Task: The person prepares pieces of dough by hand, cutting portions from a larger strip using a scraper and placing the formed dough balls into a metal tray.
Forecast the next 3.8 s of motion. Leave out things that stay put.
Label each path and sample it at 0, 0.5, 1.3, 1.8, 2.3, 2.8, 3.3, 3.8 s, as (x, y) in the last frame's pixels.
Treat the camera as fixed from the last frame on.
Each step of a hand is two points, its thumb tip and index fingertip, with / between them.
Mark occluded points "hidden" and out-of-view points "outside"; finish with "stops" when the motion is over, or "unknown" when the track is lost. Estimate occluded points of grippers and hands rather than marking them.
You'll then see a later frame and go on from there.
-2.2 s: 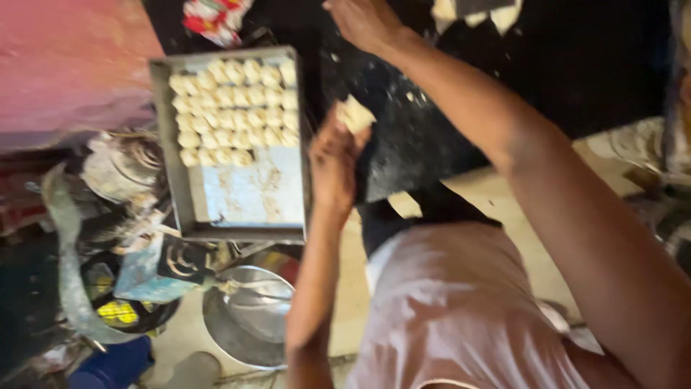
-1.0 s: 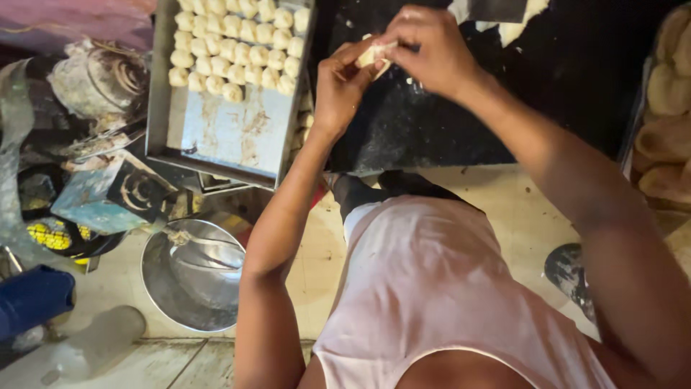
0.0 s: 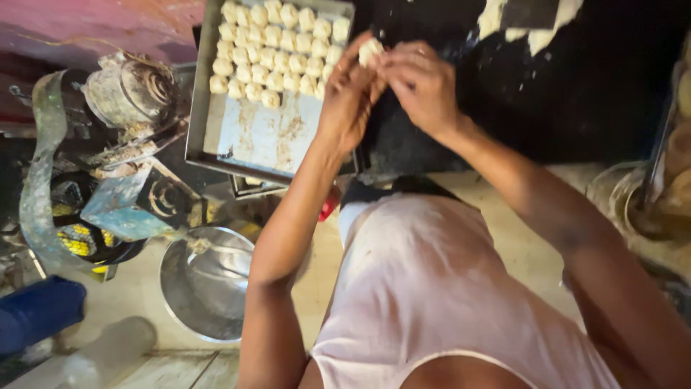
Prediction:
small dough piece: (370, 52) (370, 84) (321, 98) (292, 107) stops
small dough piece: (490, 18) hidden hidden hidden hidden (420, 55) (421, 59) (398, 56)
ragged dough scrap: hidden (463, 26) (463, 26) (421, 42) (404, 47) stops
left hand: (370, 70)/(368, 41) (370, 80)/(378, 57) (358, 109)/(350, 70) (416, 90)/(418, 43) (451, 60)/(447, 27) (428, 59)/(427, 31) (420, 59)/(428, 43) (410, 57)/(407, 45)
right hand: (384, 79)/(380, 72) (391, 100)/(390, 80) (405, 58)/(397, 32) (434, 58)/(422, 43) unknown

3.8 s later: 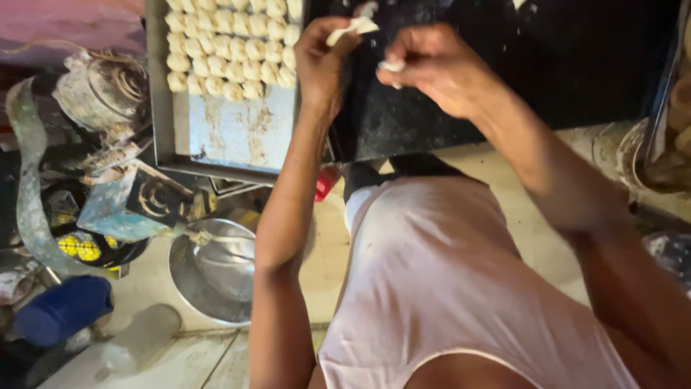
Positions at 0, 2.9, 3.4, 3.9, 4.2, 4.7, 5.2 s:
long dough strip: hidden outside outside (454, 14) (449, 5) (449, 10) (422, 32)
small dough piece: (352, 29) (279, 97) stops
left hand: (359, 34)/(352, 20) (443, 44)/(450, 23) (439, 49)/(428, 30) (414, 44)/(401, 33) (397, 43)/(385, 25) (369, 61)/(367, 38) (382, 76)/(388, 46)

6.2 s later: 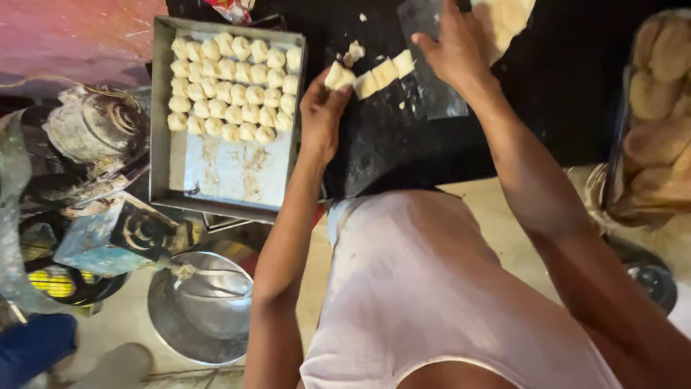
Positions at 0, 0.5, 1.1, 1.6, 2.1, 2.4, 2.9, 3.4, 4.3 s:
metal dough scraper: (432, 59) (454, 43) (448, 47) stops
small dough piece: (339, 77) (338, 82) (328, 100) (290, 119) (298, 106) (304, 98) (303, 103) (272, 121) (272, 121)
left hand: (344, 85)/(339, 67) (338, 83)/(338, 73) (327, 116)/(312, 85) (298, 138)/(293, 115) (304, 117)/(301, 107) (297, 115)/(298, 81) (296, 113)/(311, 88) (263, 93)/(247, 53) (310, 88)/(304, 70)
right hand: (415, 40)/(436, 2) (437, 17)/outside (355, 97)/(346, 78) (305, 125)/(294, 103) (319, 114)/(311, 93) (306, 127)/(298, 108) (309, 120)/(303, 116) (305, 125)/(297, 110) (360, 49)/(352, 46)

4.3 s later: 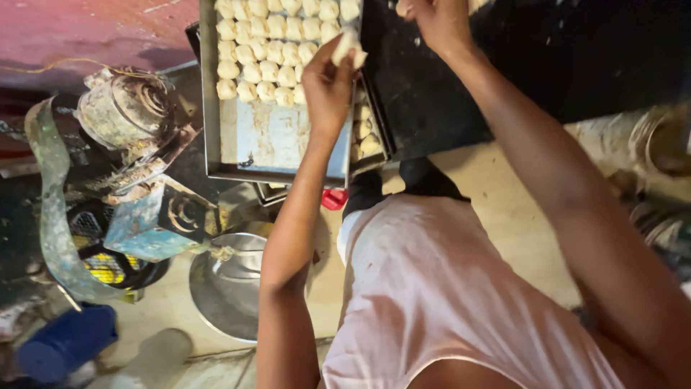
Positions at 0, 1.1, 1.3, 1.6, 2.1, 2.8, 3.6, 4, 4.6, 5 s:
small dough piece: (348, 50) (291, 113) (239, 157) (228, 175) (237, 116) (197, 151) (169, 146) (151, 143) stops
small dough piece: hidden hidden hidden hidden hidden hidden hidden hidden (358, 52) (333, 61)
left hand: (354, 55)/(346, 35) (313, 89)/(295, 56) (274, 120)/(277, 95) (290, 135)/(276, 121) (277, 108)/(276, 95) (269, 138)/(275, 110) (221, 116)/(192, 80) (375, 75)/(374, 56) (361, 53)/(364, 37) (336, 67)/(322, 32)
right hand: (407, 9)/(398, 6) (324, 83)/(308, 63) (296, 121)/(282, 113) (287, 127)/(275, 111) (343, 97)/(345, 47) (267, 128)/(249, 103) (388, 49)/(385, 32) unknown

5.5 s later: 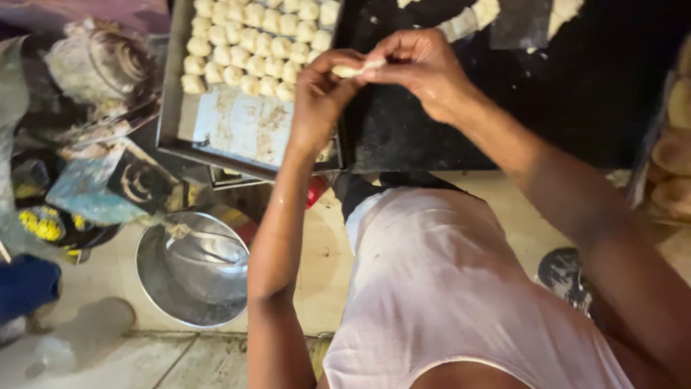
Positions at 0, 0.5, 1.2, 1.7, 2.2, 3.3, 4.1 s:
small dough piece: (357, 68) (342, 76) (272, 86) (266, 89) (261, 91) stops
small dough piece: hidden hidden hidden hidden (429, 55) (371, 59) (331, 114)
left hand: (357, 77)/(355, 55) (335, 85)/(330, 76) (242, 117)/(242, 89) (264, 82)/(256, 64) (415, 64)/(416, 32) (369, 74)/(357, 51) (340, 112)/(341, 91)
right hand: (373, 83)/(370, 67) (351, 93)/(342, 61) (282, 95)/(268, 83) (458, 33)/(456, 32) (440, 61)/(443, 28) unknown

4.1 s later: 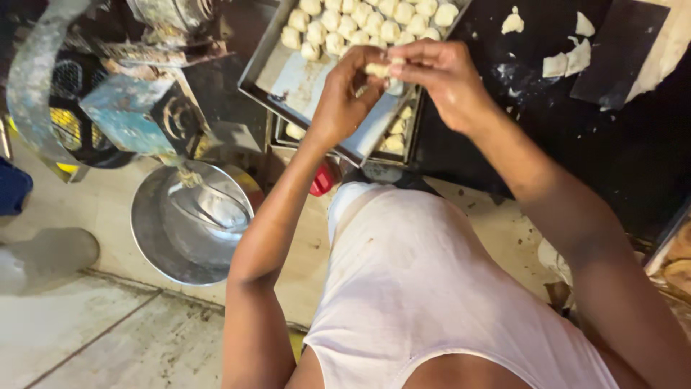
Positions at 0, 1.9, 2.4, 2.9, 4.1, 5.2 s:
small dough piece: (382, 69) (411, 39) stops
small dough piece: (555, 66) (478, 55) (511, 58) (468, 53) (374, 72) (344, 61)
small dough piece: (579, 56) (579, 56) (579, 56) (579, 56) (579, 56) (543, 34)
ragged dough scrap: (513, 22) (541, 24) hidden hidden (535, 36) hidden
left hand: (381, 84)/(389, 60) (470, 57)/(474, 41) (498, 69)/(500, 26) (457, 72)/(470, 44) (368, 88)/(374, 61) (494, 80)/(511, 37)
right hand: (396, 74)/(390, 55) (529, 26)/(538, 11) (509, 66)/(513, 43) (485, 55)/(489, 34) (378, 99)/(374, 72) (559, 43)/(554, 40)

